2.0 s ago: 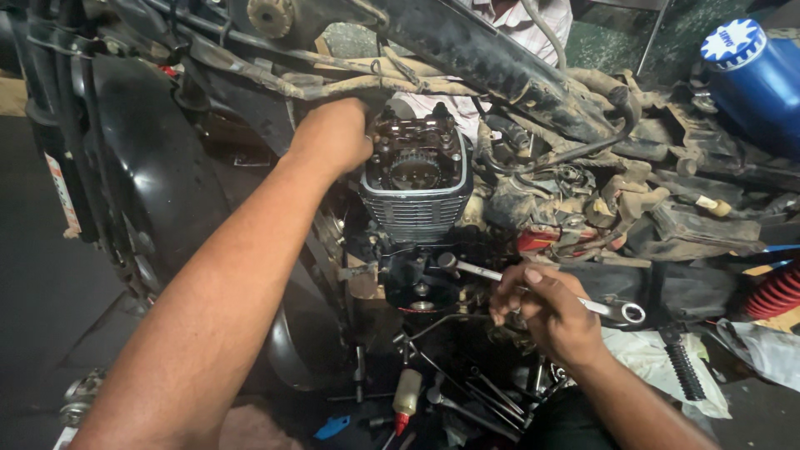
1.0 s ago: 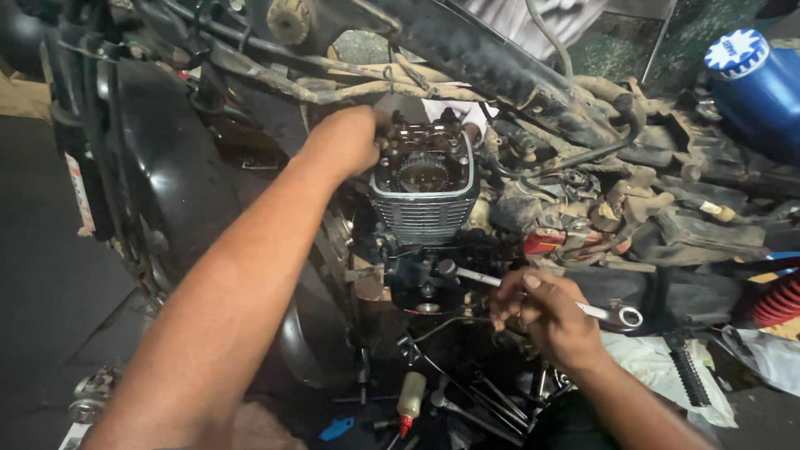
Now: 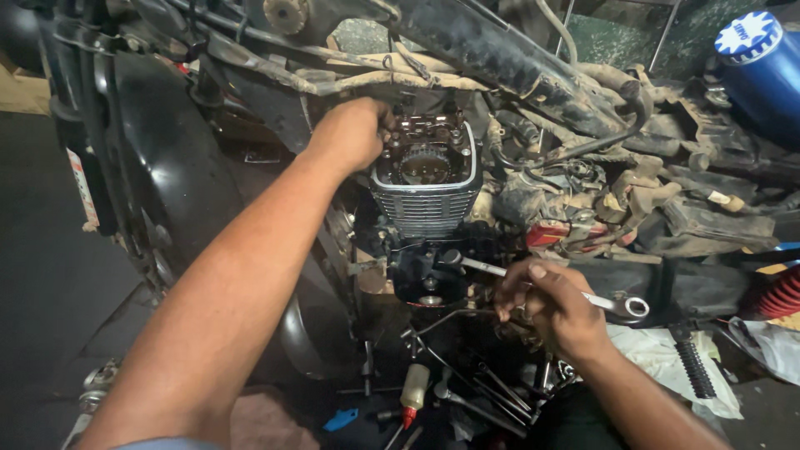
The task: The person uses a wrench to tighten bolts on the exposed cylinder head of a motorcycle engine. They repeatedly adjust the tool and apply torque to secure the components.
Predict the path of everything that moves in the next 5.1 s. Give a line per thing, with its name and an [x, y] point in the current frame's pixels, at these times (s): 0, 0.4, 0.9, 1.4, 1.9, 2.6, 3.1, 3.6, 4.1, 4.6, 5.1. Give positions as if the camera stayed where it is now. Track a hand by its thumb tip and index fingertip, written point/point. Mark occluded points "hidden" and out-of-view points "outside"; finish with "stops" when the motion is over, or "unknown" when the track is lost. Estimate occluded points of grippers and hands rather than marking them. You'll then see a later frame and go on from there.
right hand: [540, 270]/[511, 293] [540, 271]/[513, 294] [536, 265]/[503, 293] [539, 266]/[509, 286] [542, 266]/[509, 285] [543, 262]/[511, 279] [550, 270]/[517, 284] [548, 267]/[514, 284] [546, 268]/[514, 288] [548, 262]/[515, 281] [550, 260]/[517, 278]

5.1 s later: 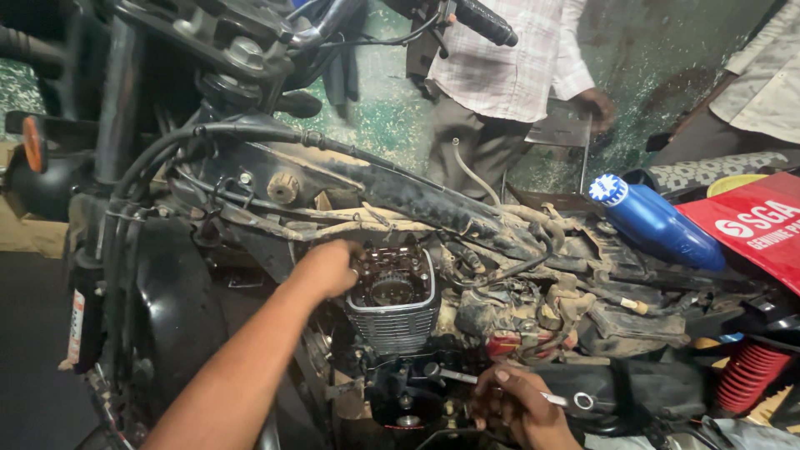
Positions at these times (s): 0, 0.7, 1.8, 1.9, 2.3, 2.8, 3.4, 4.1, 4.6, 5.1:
silver double-ended ring wrench: [508, 386] [505, 386] [510, 391] [507, 391] [509, 391] [511, 393] [509, 391] [512, 389] [503, 363] [437, 265]
right hand: [503, 372]/[479, 392] [500, 371]/[476, 389] [506, 377]/[482, 394] [503, 377]/[481, 394] [504, 377]/[482, 396] [509, 381]/[484, 399] [506, 376]/[482, 396] [508, 379]/[483, 400] [499, 348]/[475, 367] [432, 252]/[409, 252]

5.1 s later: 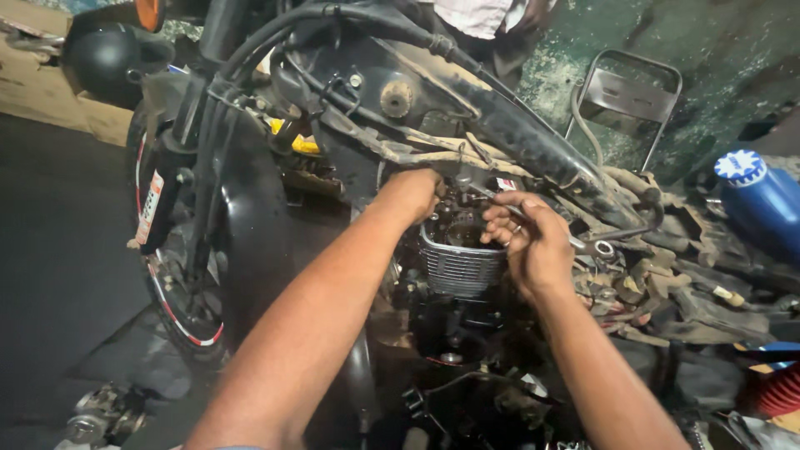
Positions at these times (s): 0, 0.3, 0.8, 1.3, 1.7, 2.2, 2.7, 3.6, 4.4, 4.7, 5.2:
silver double-ended ring wrench: [531, 217] [508, 203] [489, 206] [460, 233] [505, 197] [499, 196] [499, 191] [501, 197] stops
left hand: [431, 202]/[438, 194] [428, 196]/[438, 186] [426, 186]/[428, 189] [427, 188]/[429, 187] [438, 180]/[443, 174] [434, 187]/[439, 185] [427, 199]/[429, 199] [437, 171]/[439, 168] [447, 183]/[436, 186] stops
right hand: [530, 203]/[501, 198] [501, 189]/[475, 188] [476, 193]/[467, 197] [456, 236]/[443, 228] [513, 195]/[492, 197] [508, 191]/[487, 191] [547, 186]/[561, 177] [555, 198]/[548, 186] [579, 181]/[550, 200] [567, 167]/[555, 206] [568, 173]/[555, 211]

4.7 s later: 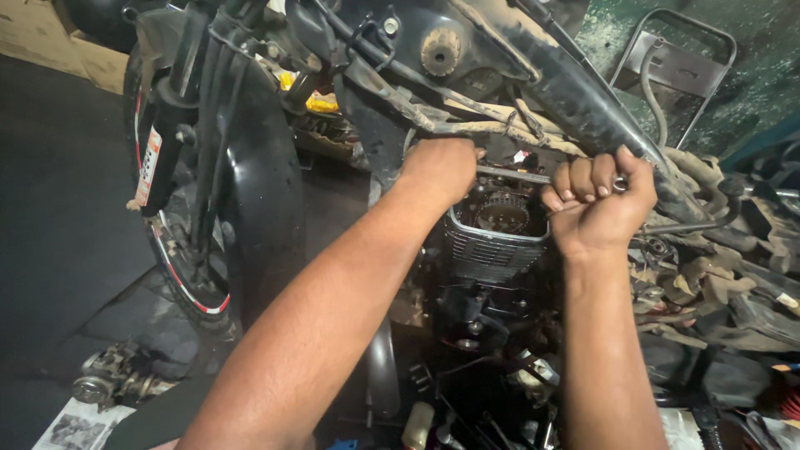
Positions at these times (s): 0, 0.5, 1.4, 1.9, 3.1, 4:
silver double-ended ring wrench: [540, 179] [537, 182] [540, 185] [535, 188] [636, 313] [567, 268]
left hand: [480, 155]/[464, 161] [478, 156]/[465, 160] [478, 156]/[463, 163] [471, 158]/[460, 168] [552, 300]/[556, 262] [506, 246]/[500, 235]
right hand: [631, 147]/[609, 193] [629, 154]/[608, 197] [632, 162]/[607, 202] [613, 167]/[581, 179] [728, 322]/[682, 342] [548, 205]/[539, 190]

